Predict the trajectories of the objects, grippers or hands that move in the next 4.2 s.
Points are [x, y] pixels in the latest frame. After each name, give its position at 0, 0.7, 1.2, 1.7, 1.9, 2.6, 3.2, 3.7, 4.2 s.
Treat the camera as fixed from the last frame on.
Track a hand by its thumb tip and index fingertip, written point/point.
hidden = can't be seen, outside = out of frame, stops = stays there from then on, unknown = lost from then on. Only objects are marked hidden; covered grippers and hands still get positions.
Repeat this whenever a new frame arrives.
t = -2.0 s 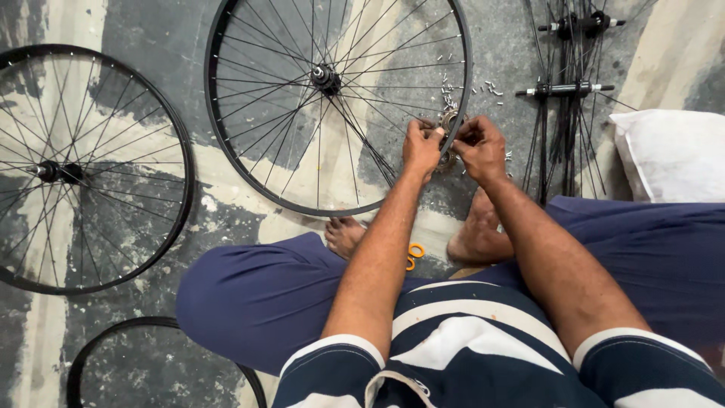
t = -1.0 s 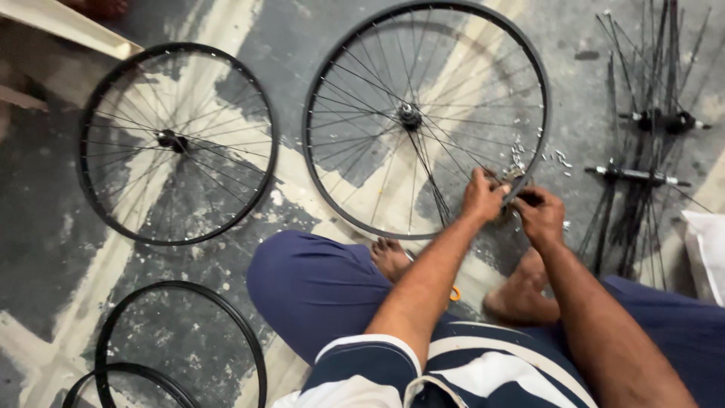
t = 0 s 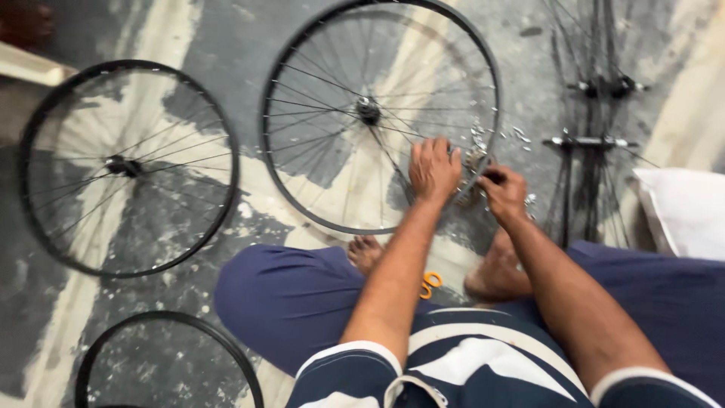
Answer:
left hand: [459, 152]/[447, 149] [475, 171]/[473, 153] [475, 171]/[473, 153] [469, 168]/[474, 153] [477, 166]/[476, 153] [470, 150]/[470, 139] [402, 137]/[400, 143] [405, 130]/[398, 122] [410, 146]/[401, 143]
right hand: [480, 179]/[483, 174] [476, 180]/[478, 173] [473, 180]/[476, 172] [473, 181]/[478, 172] [475, 181]/[479, 172] [480, 173]/[482, 168] [441, 154]/[447, 139] [421, 165]/[420, 162] [422, 150]/[419, 145]

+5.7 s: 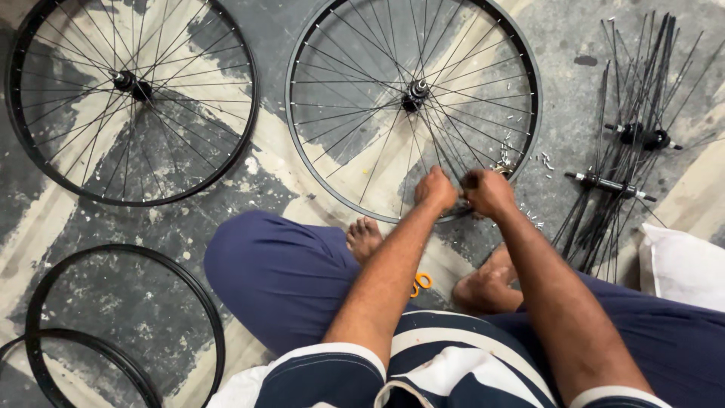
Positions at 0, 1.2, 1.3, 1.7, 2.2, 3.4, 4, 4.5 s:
black spoked bicycle wheel: [415, 99] [428, 100] [428, 97] [428, 100] [429, 99] [433, 95] [414, 105] [414, 105]
left hand: [450, 187]/[441, 175] [410, 162]/[404, 152] [430, 161]/[425, 149] [424, 159]/[416, 144] [445, 150]/[439, 151] [469, 171]/[458, 170] [486, 189]/[474, 183] [495, 184]/[483, 176]
right hand: [461, 189]/[467, 179] [475, 196]/[477, 202] [470, 199]/[471, 203] [470, 200]/[470, 203] [453, 202]/[446, 204] [484, 219]/[482, 220] [543, 205]/[548, 200] [524, 213]/[526, 206]

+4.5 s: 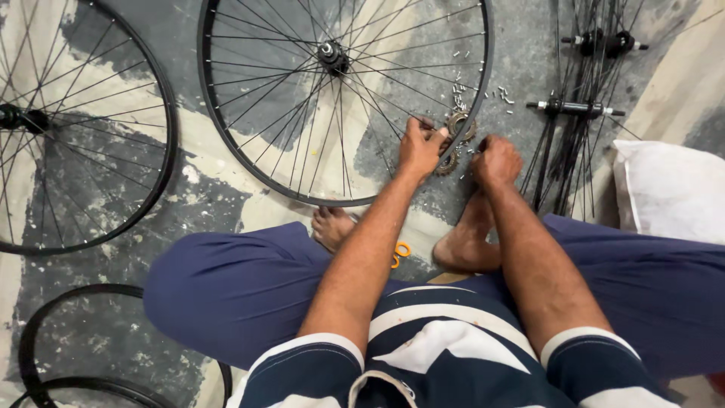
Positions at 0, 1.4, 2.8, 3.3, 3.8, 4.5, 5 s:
black spoked bicycle wheel: [339, 63] [335, 61] [347, 67] stops
left hand: [445, 131]/[432, 125] [441, 125]/[428, 121] [458, 143]/[452, 136] [461, 142]/[457, 133] [457, 143]/[458, 136] stops
right hand: [483, 153]/[484, 145] [453, 143]/[457, 137] [465, 147]/[470, 137] [467, 145]/[471, 137] [467, 151]/[472, 143] [511, 161]/[519, 154] [499, 162]/[502, 157]

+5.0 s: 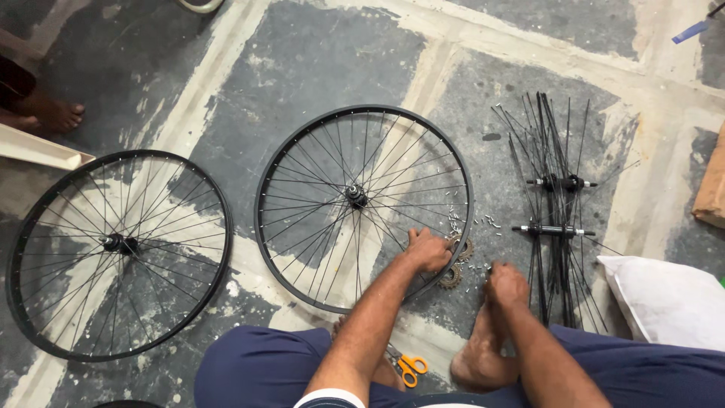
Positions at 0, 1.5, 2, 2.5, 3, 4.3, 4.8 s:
left hand: [447, 255]/[451, 249] [454, 256]/[450, 254] [454, 253]/[452, 251] [412, 241]/[401, 244] [428, 262]/[420, 259] [436, 248]/[430, 244] [435, 249]/[429, 245]
right hand: [491, 272]/[494, 269] [458, 264]/[459, 256] [459, 261]/[460, 253] [453, 252]/[453, 245] [455, 254]/[454, 249] [444, 259]/[452, 255] [443, 260]/[451, 255]

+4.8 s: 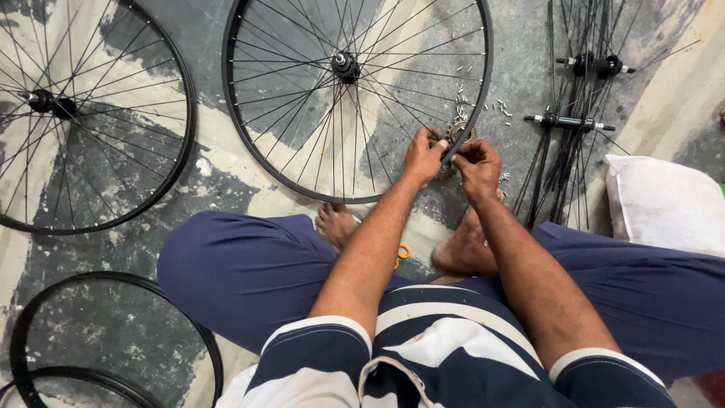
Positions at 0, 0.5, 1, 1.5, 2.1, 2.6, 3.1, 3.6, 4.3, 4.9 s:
left hand: [444, 142]/[437, 137] [444, 142]/[439, 138] [452, 149]/[451, 130] [453, 148]/[452, 131] [451, 146]/[453, 127] [453, 147]/[454, 132] [453, 147]/[455, 132] [454, 144]/[456, 128] [452, 146]/[458, 128] [453, 91]/[449, 82]
right hand: [451, 156]/[461, 151] [452, 155]/[462, 151] [453, 154]/[459, 145] [452, 157]/[458, 149] [454, 157]/[459, 150] [453, 157]/[460, 148] [453, 159]/[461, 148] [454, 158]/[461, 146] [490, 163]/[490, 154] [476, 121]/[470, 117]

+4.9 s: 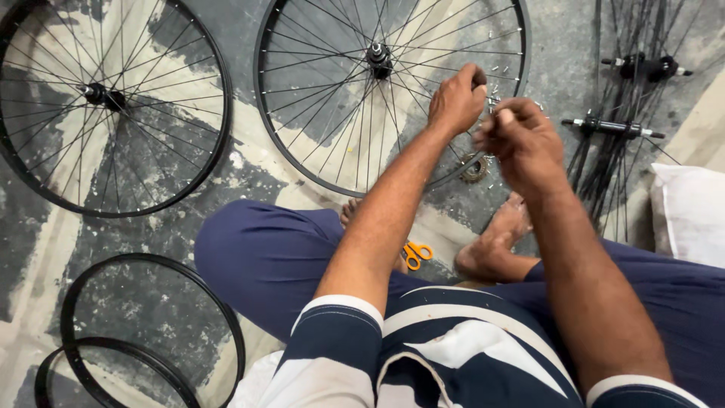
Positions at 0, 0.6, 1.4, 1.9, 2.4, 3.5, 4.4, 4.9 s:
black spoked bicycle wheel: [385, 65] [387, 60] [389, 53] [385, 62] [383, 60] [374, 60] [384, 69] [377, 78]
left hand: [483, 88]/[480, 79] [488, 84]/[485, 76] [399, 87]/[392, 77] [413, 126]/[404, 126] [450, 158]/[438, 152] [462, 140]/[451, 136] [480, 155]/[485, 138] [478, 161]/[477, 140]
right hand: [506, 118]/[501, 114] [460, 165]/[454, 160] [469, 169]/[473, 163] [473, 155]/[474, 155] [485, 146]/[484, 145] [469, 154]/[480, 152] [481, 165]/[487, 157] [475, 163]/[479, 155]

